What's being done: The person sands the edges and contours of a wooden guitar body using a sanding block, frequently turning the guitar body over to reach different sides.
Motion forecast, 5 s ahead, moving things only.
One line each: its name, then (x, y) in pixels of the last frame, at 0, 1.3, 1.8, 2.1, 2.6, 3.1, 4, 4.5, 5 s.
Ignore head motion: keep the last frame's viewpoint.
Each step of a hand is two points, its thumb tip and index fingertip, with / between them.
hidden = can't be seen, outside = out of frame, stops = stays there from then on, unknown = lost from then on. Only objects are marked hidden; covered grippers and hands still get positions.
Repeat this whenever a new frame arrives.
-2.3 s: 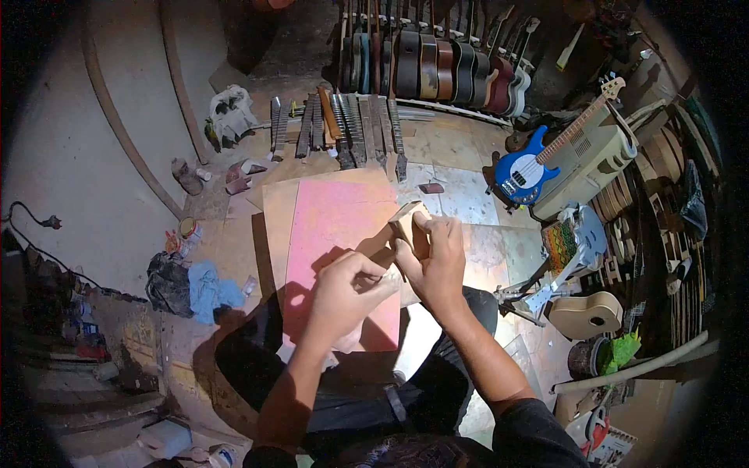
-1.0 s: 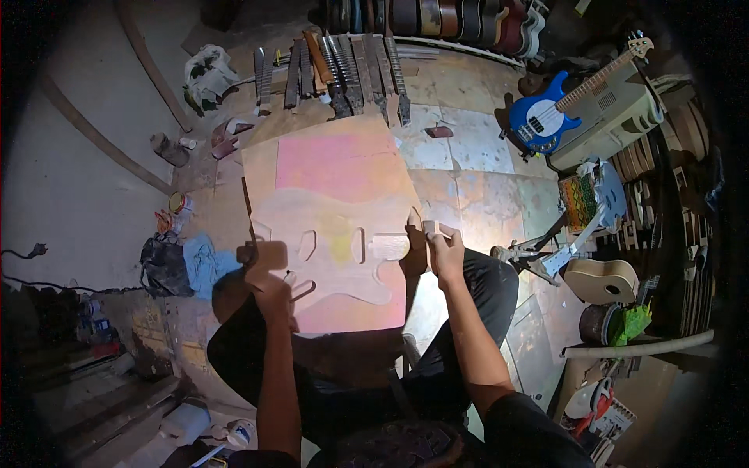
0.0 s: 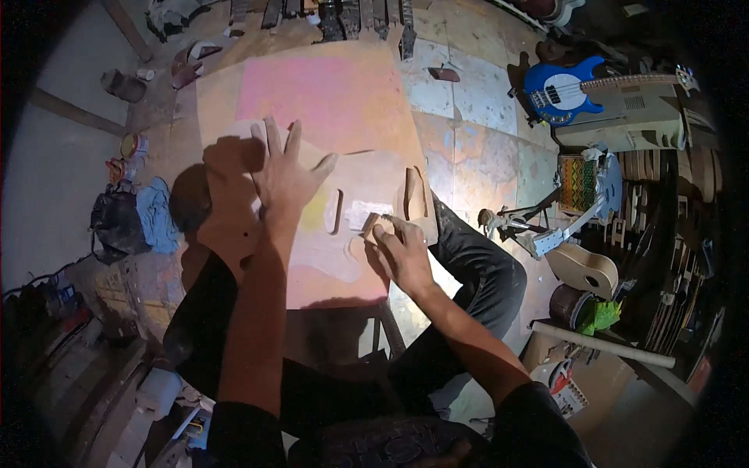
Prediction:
wooden sanding block: (378, 229) (369, 221) (376, 220) (383, 222) (370, 220) (383, 221) (402, 221) (393, 230) (391, 236)
piece of sandpaper: (371, 223) (357, 218) (365, 217) (372, 218) (359, 217) (371, 218) (397, 212) (389, 222) (387, 226)
left hand: (331, 158)/(299, 122) (318, 151)/(291, 131) (316, 145)/(297, 132) (313, 142)/(295, 132) (316, 144)/(298, 136) (315, 149)/(297, 138) (350, 200)/(326, 146) stops
right hand: (378, 249)/(376, 229) (379, 240)/(368, 225) (381, 240)/(376, 221) (386, 244)/(382, 224) (380, 243)/(374, 223) (386, 245)/(380, 222) (391, 227)/(403, 219) (393, 229)/(403, 228) (391, 234)/(403, 233)

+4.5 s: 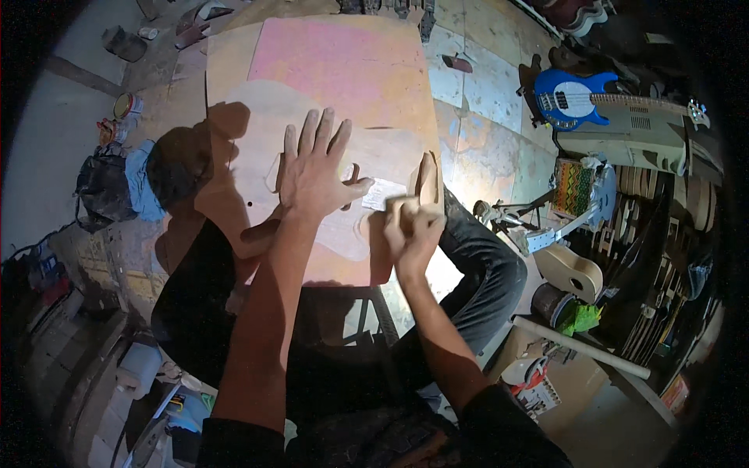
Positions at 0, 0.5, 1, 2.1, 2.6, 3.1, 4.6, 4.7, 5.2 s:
wooden sanding block: (401, 213) (399, 218) (392, 218) (405, 207) (399, 209) (387, 237) (419, 239) (419, 238) (412, 239)
piece of sandpaper: (398, 204) (395, 208) (388, 209) (401, 196) (395, 199) (378, 229) (422, 218) (422, 217) (412, 219)
left hand: (364, 179)/(345, 118) (364, 182)/(347, 119) (362, 183)/(346, 122) (361, 179)/(344, 120) (361, 179)/(345, 119) (358, 176)/(342, 122) (348, 266)/(354, 226) (346, 263)/(350, 223) (346, 254)/(353, 214)
right hand: (402, 211)/(412, 211) (399, 216)/(410, 217) (389, 223)/(403, 220) (399, 209)/(412, 207) (394, 212)/(409, 209) (389, 250)/(399, 237) (438, 219)/(419, 215) (437, 219)/(418, 215) (427, 221)/(411, 212)

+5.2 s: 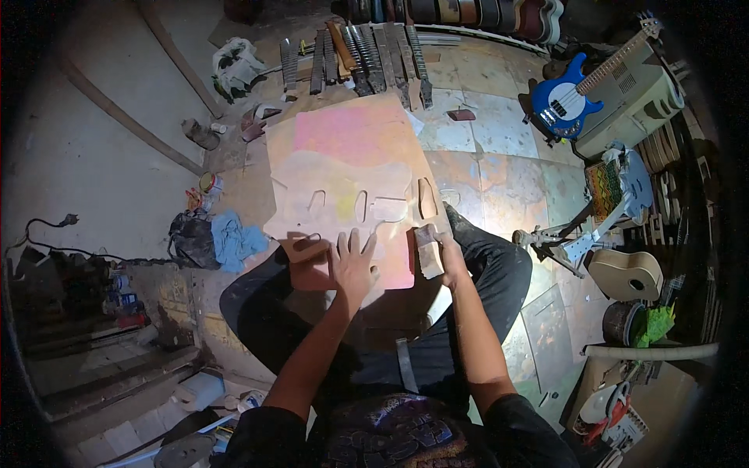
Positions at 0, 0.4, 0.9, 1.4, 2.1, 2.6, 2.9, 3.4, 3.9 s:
wooden sanding block: (428, 253) (423, 254) (422, 256) (426, 255) (414, 264) (407, 269) (404, 273) (407, 279) (409, 258)
piece of sandpaper: (425, 235) (419, 237) (418, 238) (422, 238) (406, 246) (385, 259) (391, 253) (394, 261) (406, 241)
left hand: (375, 269)/(374, 234) (375, 268)/(374, 232) (376, 266)/(371, 231) (377, 268)/(371, 230) (389, 255)/(379, 235) (372, 255)/(378, 250) (380, 253)/(379, 252) (387, 262)/(386, 256) (362, 236)/(338, 222)
right hand: (435, 233)/(425, 231) (432, 235)/(420, 237) (431, 236)/(419, 237) (430, 234)/(417, 237) (416, 239)/(404, 242) (407, 254)/(393, 252) (409, 249)/(394, 250) (404, 256)/(390, 257) (401, 253)/(411, 237)

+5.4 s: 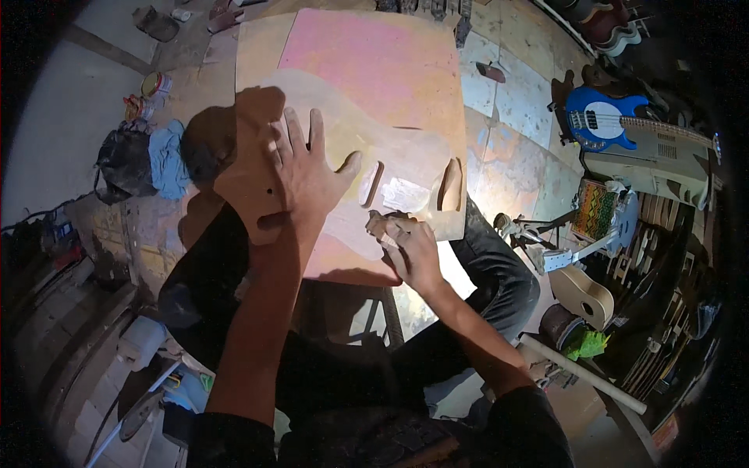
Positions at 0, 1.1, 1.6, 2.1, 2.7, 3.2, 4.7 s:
unfinished wooden guitar body: (328, 170) (326, 175) (331, 173) (336, 177) (349, 172) (406, 233) (384, 356)
wooden sanding block: (389, 233) (386, 232) (431, 240) (484, 212) (470, 141) (428, 143) (428, 143)
piece of sandpaper: (376, 225) (371, 229) (411, 225) (475, 183) (463, 115) (426, 120) (414, 248)
left hand: (352, 154)/(312, 110) (349, 155)/(311, 111) (355, 164)/(314, 116) (390, 203)/(399, 142) (405, 171)/(427, 104) (348, 126)/outside (285, 335)/(231, 261)
right hand: (388, 249)/(384, 229) (388, 253)/(381, 224) (428, 247)/(428, 216) (490, 187)/(470, 173) (465, 122)/(462, 126) (421, 127)/(432, 123) (413, 241)/(396, 230)

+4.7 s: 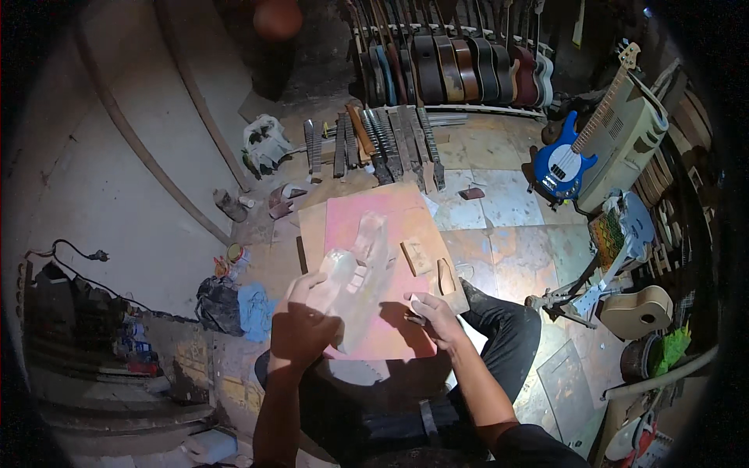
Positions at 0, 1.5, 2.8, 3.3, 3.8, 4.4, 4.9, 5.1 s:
piece of sandpaper: (417, 308) (370, 254) (384, 240) (386, 243) (388, 264) (402, 250) (394, 260) (397, 256)
left hand: (334, 317)/(314, 278) (336, 286)/(330, 281) (352, 280)/(350, 257) (341, 281)/(334, 274) (342, 281)/(334, 257) (347, 286)/(352, 259) (354, 282)/(347, 257) (359, 280)/(349, 256)
right hand: (412, 301)/(404, 302) (360, 253)/(373, 253) (373, 238)/(387, 246) (371, 243)/(386, 251) (380, 260)/(383, 267) (395, 255)/(401, 257) (377, 264)/(391, 270) (379, 259)/(391, 268)

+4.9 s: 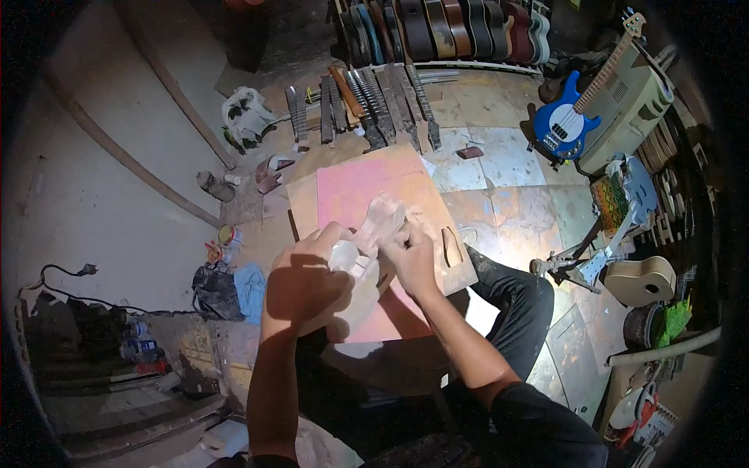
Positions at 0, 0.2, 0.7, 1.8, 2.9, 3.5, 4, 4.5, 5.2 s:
unfinished wooden guitar body: (363, 267) (365, 265) (368, 266) (367, 263) (370, 263) (369, 264) (356, 270) (375, 276) (372, 273)
piece of sandpaper: (398, 238) (401, 232) (402, 236) (397, 247) (398, 223) (402, 219) (402, 197) (402, 239) (415, 261)
right hand: (379, 243)/(395, 248) (381, 237)/(395, 246) (381, 242)/(397, 251) (382, 237)/(395, 247) (383, 224)/(402, 229) (384, 224)/(402, 227) (407, 188)/(416, 198) (391, 274)/(391, 235) (404, 270)/(408, 252)

